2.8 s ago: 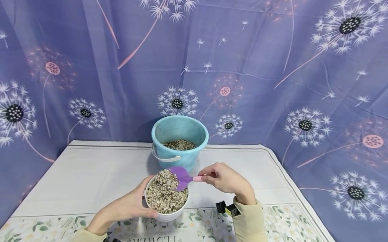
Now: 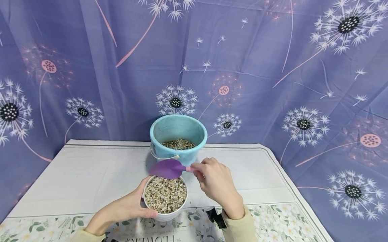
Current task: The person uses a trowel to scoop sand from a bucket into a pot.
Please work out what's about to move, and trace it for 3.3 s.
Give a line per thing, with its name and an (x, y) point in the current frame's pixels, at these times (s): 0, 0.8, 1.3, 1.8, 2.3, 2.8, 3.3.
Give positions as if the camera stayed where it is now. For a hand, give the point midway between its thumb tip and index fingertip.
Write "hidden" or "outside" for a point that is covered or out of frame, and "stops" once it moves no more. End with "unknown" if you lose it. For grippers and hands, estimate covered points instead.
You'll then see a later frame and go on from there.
purple trowel with pink handle: (177, 169) (179, 164) (185, 144) (185, 131) (182, 136) (179, 142) (180, 144)
right hand: (193, 172) (197, 166) (204, 149) (198, 133) (190, 137) (189, 139) (188, 140)

